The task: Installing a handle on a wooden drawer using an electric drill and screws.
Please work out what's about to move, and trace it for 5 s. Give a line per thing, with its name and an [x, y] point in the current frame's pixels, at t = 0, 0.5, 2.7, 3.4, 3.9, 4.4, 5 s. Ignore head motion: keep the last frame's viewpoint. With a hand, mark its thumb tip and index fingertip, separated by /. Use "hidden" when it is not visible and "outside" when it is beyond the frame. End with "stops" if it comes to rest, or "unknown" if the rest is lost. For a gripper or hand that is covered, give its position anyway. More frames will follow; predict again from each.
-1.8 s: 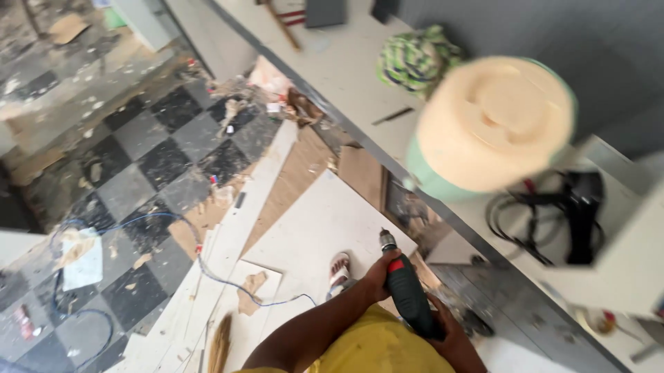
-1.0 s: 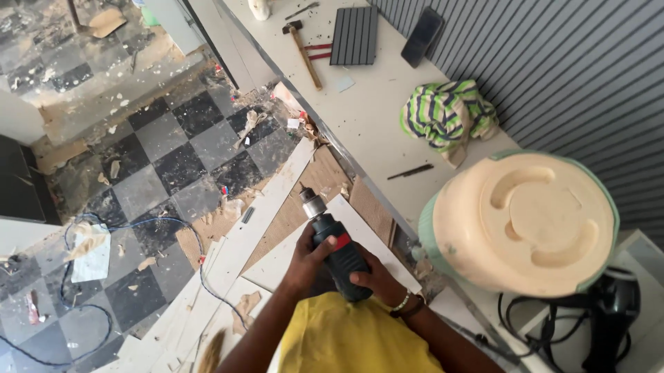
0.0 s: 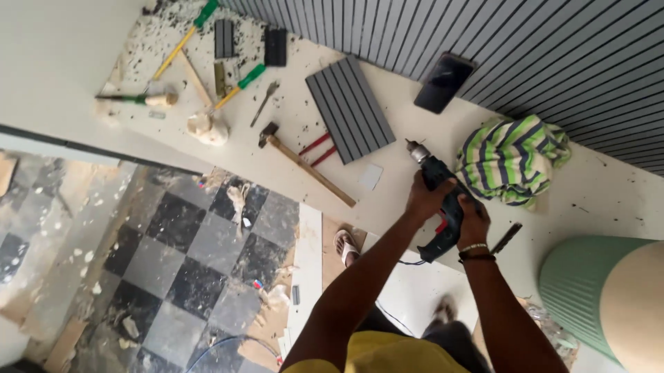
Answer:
dark teal corded electric drill: [444, 197] [459, 185] outside stops
small white glue container: [207, 128] [207, 128] hidden outside outside outside outside
left hand: [452, 181]/[433, 172] [458, 231]/[442, 208] unknown
right hand: [462, 196]/[464, 194] [465, 197]/[499, 186] [399, 340]/[398, 337] unknown

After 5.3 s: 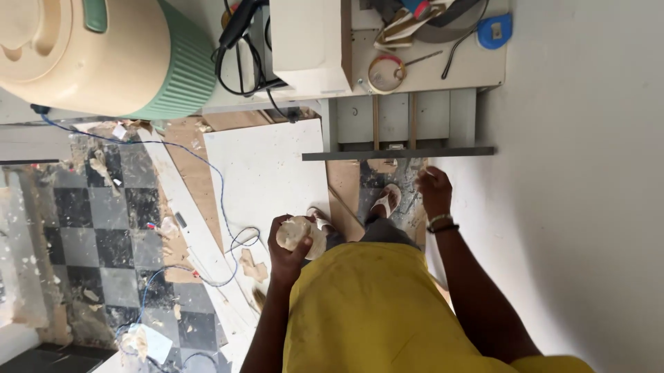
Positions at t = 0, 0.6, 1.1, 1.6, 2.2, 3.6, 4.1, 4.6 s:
small white glue container: [299, 236] [270, 247] [297, 260] [304, 251] [308, 251] [308, 281] [272, 305] [273, 324]
grey wooden drawer with dividers: [398, 126] [400, 99] [406, 95] [403, 118] [401, 156] [407, 121] [395, 155] [382, 169]
left hand: [308, 237]/[296, 220] [282, 248]/[271, 231] [307, 259]/[294, 249] [317, 251]/[304, 241] [320, 254]/[307, 240] [321, 283]/[307, 270] [281, 312]/[273, 292] [281, 331]/[274, 307]
right hand: [421, 169]/[430, 162] [417, 117]/[424, 117] [390, 109]/[389, 109] [391, 143]/[393, 145] [399, 196]/[398, 192] [393, 165]/[395, 156] [407, 209]/[404, 206] [424, 212]/[422, 200]

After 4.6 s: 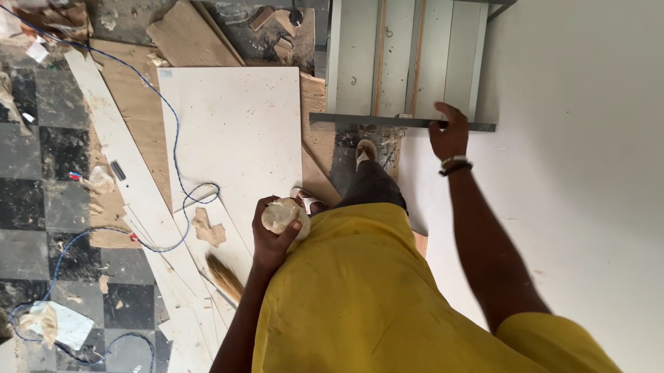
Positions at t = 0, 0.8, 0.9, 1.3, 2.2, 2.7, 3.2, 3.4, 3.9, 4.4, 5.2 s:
small white glue container: [284, 218] [288, 166] [280, 164] [256, 169] [266, 153] [291, 117] [297, 112] [297, 113] [299, 112] [297, 109] [304, 113]
grey wooden drawer with dividers: [407, 67] [384, 92] [383, 93] [393, 90] [389, 91] [380, 89] [378, 77] stops
left hand: [299, 221]/[283, 201] [309, 170]/[291, 163] [303, 169]/[287, 162] [282, 175]/[265, 167] [286, 160]/[270, 148] [312, 133]/[291, 113] [316, 134]/[300, 102] [315, 132]/[300, 103] [314, 130]/[301, 104] [317, 132]/[298, 100] [321, 133]/[301, 103]
right hand: [439, 120]/[441, 107] [396, 140]/[390, 123] [398, 138]/[392, 122] [411, 130]/[409, 114] [382, 154]/[378, 154] [384, 153]/[381, 152] [329, 148]/[304, 119] [323, 155]/[311, 133] [318, 156]/[311, 135] [330, 138]/[314, 121] [329, 137]/[313, 138]

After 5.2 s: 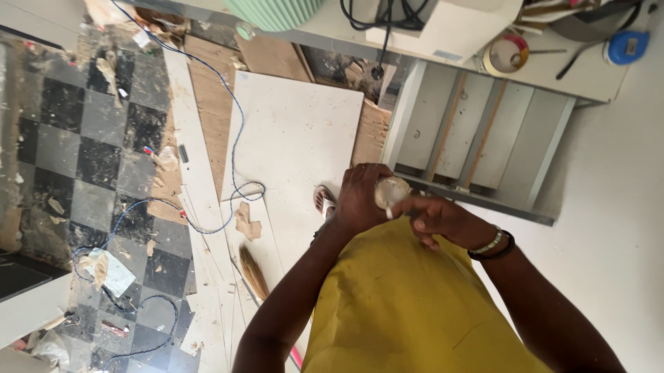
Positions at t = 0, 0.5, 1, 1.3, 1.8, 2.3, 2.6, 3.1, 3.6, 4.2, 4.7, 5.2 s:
small white glue container: [392, 193] [309, 124] [323, 25] [332, 19] [308, 1] hidden hidden hidden hidden hidden hidden hidden
grey wooden drawer with dividers: [479, 140] [479, 140] [479, 140] [479, 140] [479, 140] [507, 164] [500, 178] [497, 186] stops
left hand: [401, 206]/[388, 172] [317, 114]/[294, 115] [348, 34]/[313, 17] [351, 31]/[319, 19] [347, 100]/[335, 92] [483, 209]/[472, 201] [484, 201]/[472, 198] [472, 199]/[465, 193] stops
right hand: [415, 224]/[393, 213] [501, 175]/[464, 166] [521, 186]/[493, 178] [511, 205]/[486, 191] [493, 174]/[484, 176] [515, 221]/[504, 218] [517, 222]/[505, 214] [501, 229]/[495, 211] [497, 233]/[489, 215] [497, 230]/[492, 216] stops

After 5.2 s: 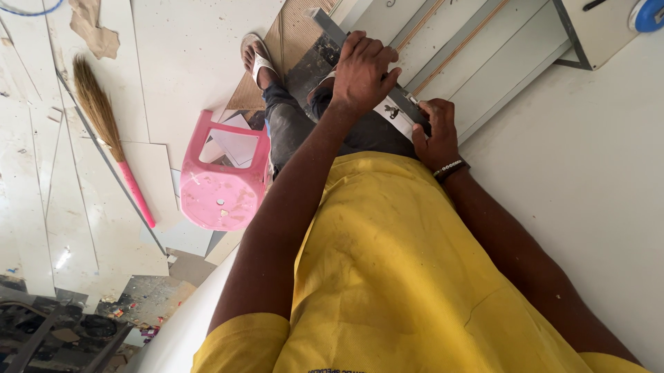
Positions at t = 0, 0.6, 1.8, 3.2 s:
grey wooden drawer with dividers: [446, 56] [446, 56] [446, 56] [459, 71]
left hand: [398, 68]/[393, 56] [397, 66]/[392, 55] [401, 73]/[396, 61] [407, 93]/[405, 84]
right hand: [418, 125]/[421, 104] [414, 122]/[419, 101] [416, 126]/[419, 102] [442, 124]/[439, 103]

